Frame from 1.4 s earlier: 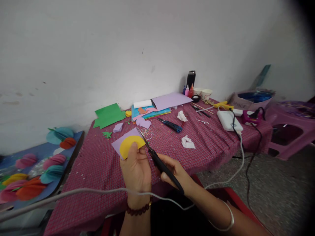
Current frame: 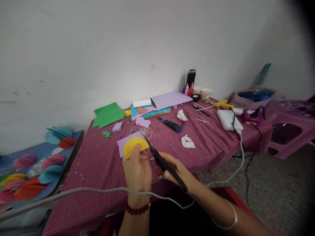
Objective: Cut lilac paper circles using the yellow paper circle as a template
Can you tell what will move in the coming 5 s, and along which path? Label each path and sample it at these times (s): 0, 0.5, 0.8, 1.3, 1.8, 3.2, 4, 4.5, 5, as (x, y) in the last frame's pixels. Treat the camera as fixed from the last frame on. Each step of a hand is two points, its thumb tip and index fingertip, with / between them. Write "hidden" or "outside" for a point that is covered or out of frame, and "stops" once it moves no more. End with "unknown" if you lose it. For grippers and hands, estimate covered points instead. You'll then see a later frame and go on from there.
black-handled scissors: (161, 160) (161, 161) (161, 161) (162, 161) (160, 161) (164, 163) (172, 162) (174, 162) (176, 164)
yellow folded paper circle: (135, 146) (135, 146) (135, 146) (135, 145) (131, 146) (136, 151) (151, 156) stops
folded lilac paper piece: (129, 140) (129, 140) (129, 140) (129, 140) (126, 140) (131, 144) (148, 148) stops
left hand: (142, 144)/(137, 144) (140, 142)/(135, 143) (141, 143)/(136, 144) (141, 144)/(136, 144) (138, 144)/(132, 144) (141, 151)/(137, 148) (154, 157)/(152, 157) (156, 157)/(153, 155) (156, 161)/(155, 159)
right hand: (161, 176)/(153, 155) (160, 176)/(153, 156) (160, 176)/(153, 156) (163, 177)/(154, 157) (163, 177)/(154, 158) (173, 177)/(158, 165) (180, 172)/(167, 166) (181, 173)/(168, 165) (183, 176)/(168, 165)

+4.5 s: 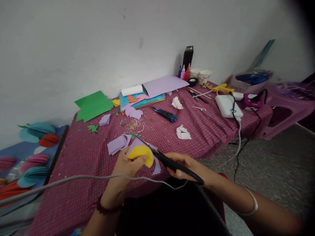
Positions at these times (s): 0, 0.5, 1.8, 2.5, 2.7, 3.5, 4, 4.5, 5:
black-handled scissors: (167, 161) (171, 163) (180, 165) (179, 166) (179, 166) (182, 165) (182, 166) (182, 165) (177, 151)
yellow folded paper circle: (142, 153) (141, 157) (145, 165) (153, 171) (153, 171) (151, 173) (150, 174) (150, 174) (147, 159)
folded lilac paper piece: (138, 145) (138, 147) (146, 154) (151, 159) (151, 159) (151, 160) (151, 161) (151, 161) (137, 153)
left hand: (146, 156)/(144, 154) (146, 161)/(145, 159) (145, 171)/(147, 166) (150, 175)/(154, 172) (149, 175)/(155, 171) (148, 179)/(156, 174) (147, 181)/(154, 174) (147, 183)/(154, 176) (143, 164)/(146, 164)
right hand: (175, 176)/(161, 164) (178, 178)/(161, 163) (186, 180)/(168, 164) (182, 180)/(166, 165) (183, 180)/(166, 165) (184, 179)/(167, 165) (186, 179)/(169, 166) (186, 178)/(170, 166) (179, 162)/(168, 153)

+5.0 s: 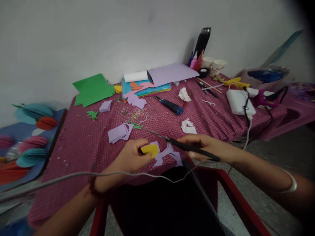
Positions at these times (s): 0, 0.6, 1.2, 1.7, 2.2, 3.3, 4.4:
black-handled scissors: (182, 145) (155, 131) (162, 126) stops
yellow folded paper circle: (150, 151) (122, 133) (119, 125) (120, 125) (121, 125) (126, 123) (127, 129)
folded lilac paper piece: (140, 143) (123, 131) hidden hidden hidden (120, 123) (124, 122)
left hand: (145, 155)/(149, 156) (126, 133)/(125, 134) (123, 126)/(126, 126) (111, 123)/(124, 122) (115, 121)/(125, 122) (118, 124)/(116, 124) (122, 128)/(129, 130)
right hand: (185, 157)/(172, 146) (162, 134)/(156, 130) (125, 127)/(123, 125) (125, 125)/(124, 121) (127, 126)/(125, 121) (130, 125)/(130, 123) (128, 129)/(127, 129)

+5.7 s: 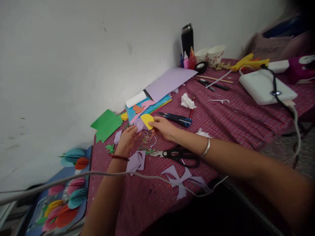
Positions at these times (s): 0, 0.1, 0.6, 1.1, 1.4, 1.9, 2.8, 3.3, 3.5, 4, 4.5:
yellow folded paper circle: (147, 121) (147, 121) (144, 135) (143, 137) (139, 138) (140, 135) (141, 155) (142, 160) (147, 166) (148, 164) (143, 163)
folded lilac paper piece: (133, 163) (133, 163) (132, 162) (131, 164) (125, 153) (135, 143) (141, 158) (145, 155) (152, 161) (152, 158) (148, 153)
left hand: (139, 126)/(137, 128) (138, 129)/(136, 129) (131, 168)/(134, 155) (131, 163)/(126, 171) (129, 152)/(129, 155) (134, 144)/(129, 139) (143, 158)/(143, 157) (140, 165)/(139, 169) (146, 170)/(145, 170) (148, 167)/(147, 169) (141, 163)/(139, 165)
right hand: (148, 124)/(148, 124) (149, 123)/(148, 124) (146, 137)/(146, 137) (145, 138)/(146, 139) (142, 141)/(141, 141) (143, 137)/(145, 140) (144, 154)/(147, 156) (148, 159)/(147, 156) (153, 163)/(153, 162) (154, 160)/(155, 161) (151, 163)/(154, 162)

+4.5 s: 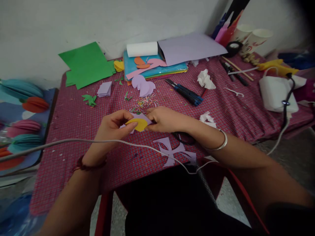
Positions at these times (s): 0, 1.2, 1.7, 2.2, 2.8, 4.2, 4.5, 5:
yellow folded paper circle: (138, 125) (142, 125) (141, 132) (140, 119) (137, 114) (135, 117) stops
folded lilac paper piece: (140, 119) (138, 121) (140, 131) (137, 112) (134, 107) (132, 107) (132, 107) (134, 110)
left hand: (138, 125)/(135, 125) (139, 131)/(136, 130) (138, 135)/(134, 138) (133, 119)/(132, 119) (137, 118)/(140, 127) (131, 122)/(133, 125) (130, 122)/(133, 123) (132, 117)/(134, 122)
right hand: (147, 128)/(149, 128) (148, 123)/(152, 124) (150, 129)/(152, 129) (144, 118)/(148, 118) (142, 114)/(145, 114) (141, 116)/(145, 118) stops

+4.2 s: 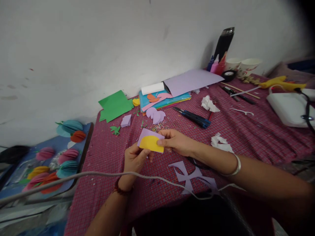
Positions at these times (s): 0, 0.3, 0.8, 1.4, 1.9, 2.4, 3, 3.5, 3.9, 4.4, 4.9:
black-handled scissors: (194, 161) (194, 161) (194, 161) (194, 161) (194, 161) (194, 161) (194, 161) (182, 149) (188, 155) outside hidden
yellow folded paper circle: (152, 144) (152, 143) (152, 143) (153, 141) (151, 137) (150, 137) (145, 142) (133, 140) (129, 141) (137, 186) (159, 186)
folded lilac paper piece: (149, 136) (149, 135) (150, 138) (151, 135) (148, 133) (147, 133) (142, 137) (128, 135) (123, 137) (126, 180) (149, 179)
left hand: (149, 148)/(150, 150) (148, 148)/(150, 148) (149, 144)/(150, 147) (149, 143)/(151, 149) (145, 142)/(149, 150) (147, 142)/(149, 148) (152, 143)/(148, 143) (139, 142)/(136, 141) (135, 142)/(135, 144) (145, 187)/(144, 182) (168, 189)/(164, 182)
right hand: (156, 143)/(159, 143) (156, 143)/(159, 144) (156, 144)/(161, 144) (157, 140)/(160, 140) (157, 130)/(159, 146) (155, 144)/(159, 146) (156, 147)/(161, 148) (197, 158)/(190, 150) (189, 162)/(177, 142) outside/(184, 193) outside/(201, 202)

